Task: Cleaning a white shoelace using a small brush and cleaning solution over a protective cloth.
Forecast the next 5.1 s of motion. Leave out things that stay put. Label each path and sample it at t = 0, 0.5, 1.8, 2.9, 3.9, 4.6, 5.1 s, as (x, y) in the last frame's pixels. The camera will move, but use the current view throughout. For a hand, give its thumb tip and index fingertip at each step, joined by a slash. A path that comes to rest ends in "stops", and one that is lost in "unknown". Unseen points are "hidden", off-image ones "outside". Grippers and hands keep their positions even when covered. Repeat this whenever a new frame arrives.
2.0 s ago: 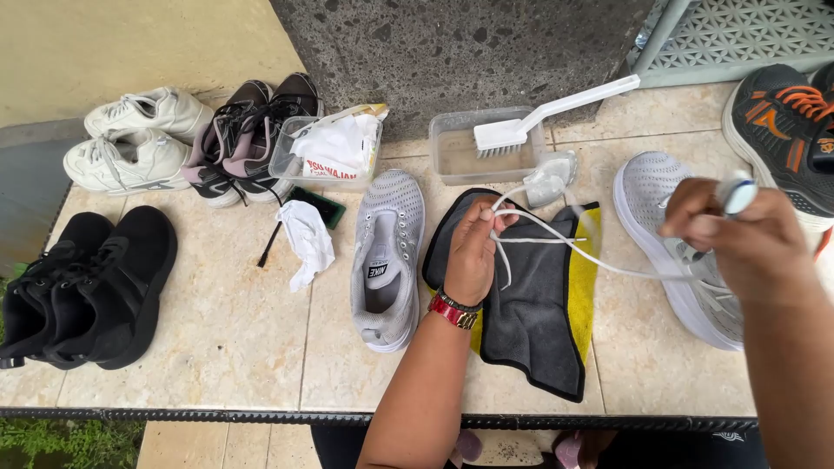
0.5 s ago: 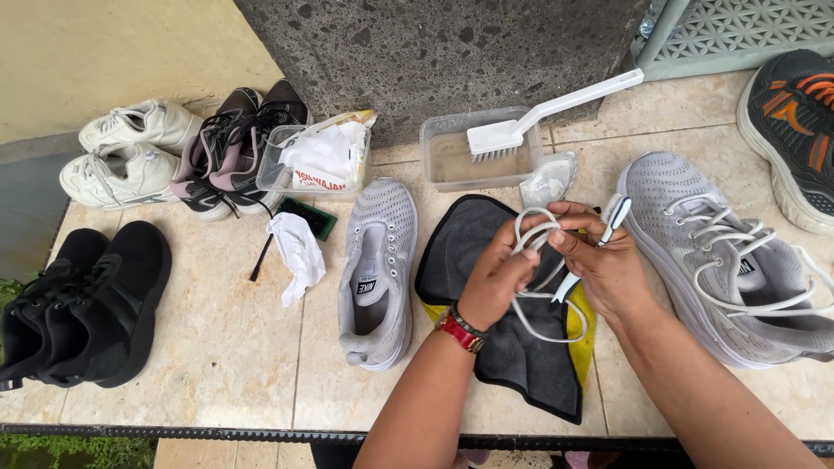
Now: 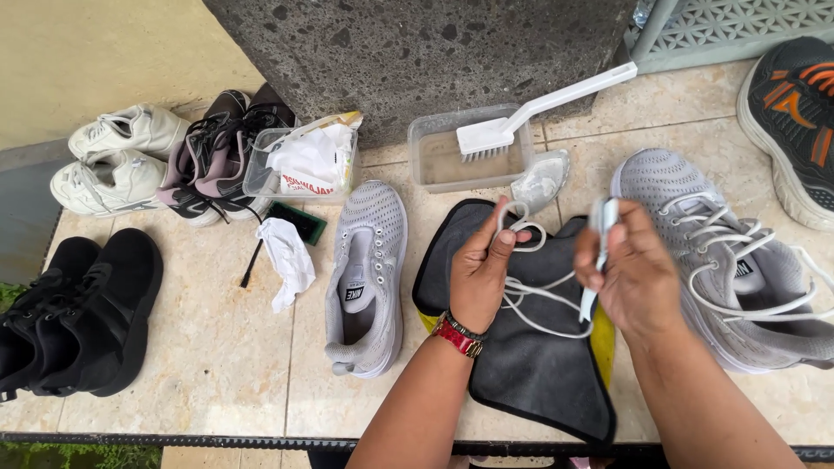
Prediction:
white shoelace: (521, 261) (512, 263) (539, 263) (510, 264) (533, 248) (536, 257) (537, 247)
white and black toothbrush: (599, 250) (727, 255) (558, 240) (603, 258) (592, 219) (568, 242) (585, 224)
gray and yellow cloth: (521, 319) (521, 319) (521, 319) (510, 312) stops
left hand: (508, 231)/(502, 199) (482, 225)/(504, 206) (524, 239)/(529, 260) (482, 253)/(487, 243) (520, 236)/(524, 252) (526, 242)/(529, 251) (524, 240)/(534, 241)
right hand: (626, 221)/(599, 205) (820, 213)/(786, 231) (558, 247)/(552, 223) (590, 222)/(588, 201) (563, 238)/(555, 217) (590, 229)/(583, 210) (580, 230)/(575, 213)

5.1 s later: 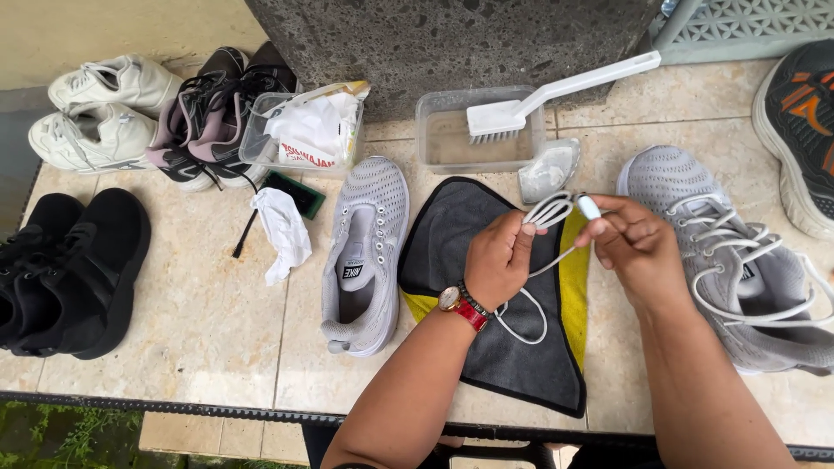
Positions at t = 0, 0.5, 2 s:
white and black toothbrush: (592, 214) (565, 227) (570, 224)
right hand: (586, 220)/(582, 202) (571, 235)/(560, 222) (569, 231)/(562, 211)

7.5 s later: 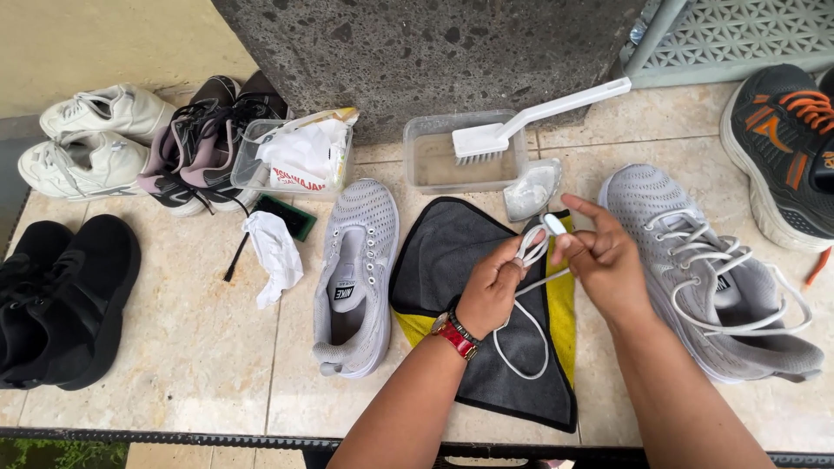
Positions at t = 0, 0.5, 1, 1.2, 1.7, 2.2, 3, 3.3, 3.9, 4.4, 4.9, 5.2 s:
white shoelace: (526, 267) (526, 267) (521, 264) (520, 265) (524, 263) (522, 263) (514, 261) stops
white and black toothbrush: hidden hidden (570, 239) (549, 257) (550, 252) (556, 243) (542, 254) (546, 257) (540, 262) (560, 242) stops
left hand: (516, 262)/(539, 241) (516, 259)/(538, 233) (512, 253)/(529, 224) (518, 251)/(523, 224) (525, 253)/(518, 236) stops

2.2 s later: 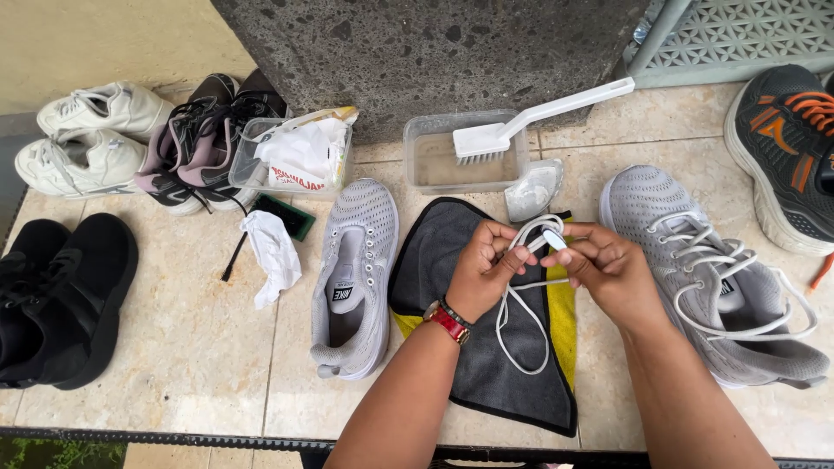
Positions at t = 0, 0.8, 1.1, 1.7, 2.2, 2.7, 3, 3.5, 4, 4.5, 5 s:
white and black toothbrush: (556, 244) (543, 255) (547, 258) (540, 263) (561, 243) (563, 237) (561, 239) (565, 249) (539, 259) (537, 256) (562, 239)
left hand: (525, 250)/(517, 236) (524, 254)/(516, 241) (522, 252)/(515, 234) (526, 257)/(519, 240) (527, 255)/(519, 238) (528, 257)/(521, 237) (526, 256)/(520, 239) (519, 247)/(511, 236) (533, 263)/(531, 251) (527, 253)/(526, 245) (524, 246)/(525, 238)
right hand: (556, 256)/(552, 229) (542, 267)/(541, 243) (547, 271)/(545, 232) (543, 271)/(541, 240) (557, 259)/(557, 227) (561, 256)/(557, 232) (559, 256)/(557, 230) (577, 254)/(564, 229) (538, 265)/(527, 242) (548, 258)/(544, 233) (559, 250)/(561, 222)

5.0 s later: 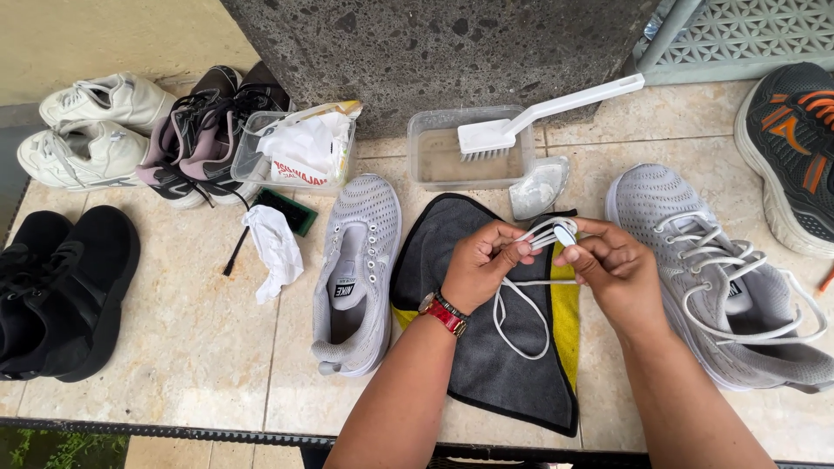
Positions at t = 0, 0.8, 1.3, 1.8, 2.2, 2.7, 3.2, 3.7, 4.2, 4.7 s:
white and black toothbrush: (567, 240) (558, 243) (548, 252) (597, 225) (551, 254) (574, 241) (574, 240) (558, 239) (534, 242) (547, 236)
left hand: (528, 246)/(529, 238) (531, 249)/(533, 244) (527, 245)/(530, 243) (524, 244)/(524, 241) (535, 247)/(536, 243) (533, 251)/(525, 240) (535, 252)/(531, 234) (525, 246)/(513, 228) (516, 241)/(507, 228) (533, 251)/(525, 234)
right hand: (563, 251)/(566, 222) (568, 249)/(567, 220) (548, 265)/(547, 228) (598, 234)/(602, 207) (553, 269)/(559, 226) (565, 247)/(563, 223) (578, 250)/(578, 230) (563, 256)/(560, 233) (537, 263)/(539, 244) (543, 254)/(548, 236)

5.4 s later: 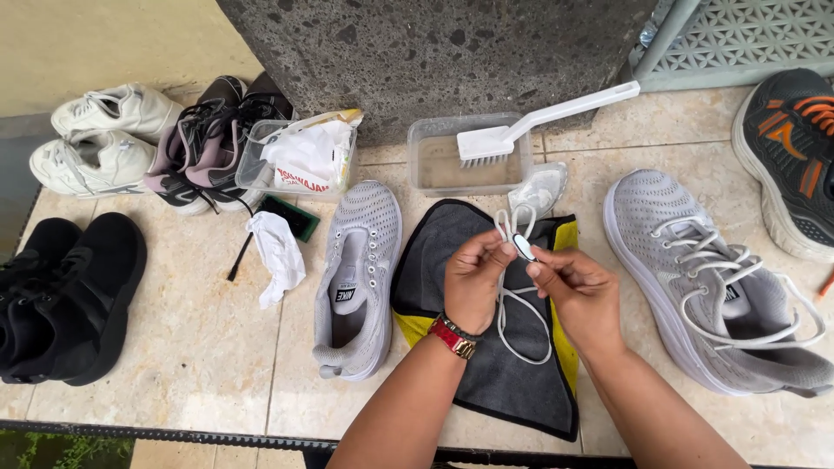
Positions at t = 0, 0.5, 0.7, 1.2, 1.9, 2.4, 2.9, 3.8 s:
white shoelace: (511, 261) (520, 257) (527, 257) (525, 255) (524, 254) (529, 254) (527, 256) (505, 266)
white and black toothbrush: (525, 250) (526, 244) (540, 234) (538, 234) (576, 253) (563, 267) (566, 266) (528, 251)
right hand: (530, 259)/(534, 244) (530, 259)/(534, 244) (538, 249)/(542, 233) (538, 249)/(541, 235) (572, 236)/(575, 220) (560, 247)/(554, 232) (564, 249)/(559, 233) (529, 263)/(533, 242)

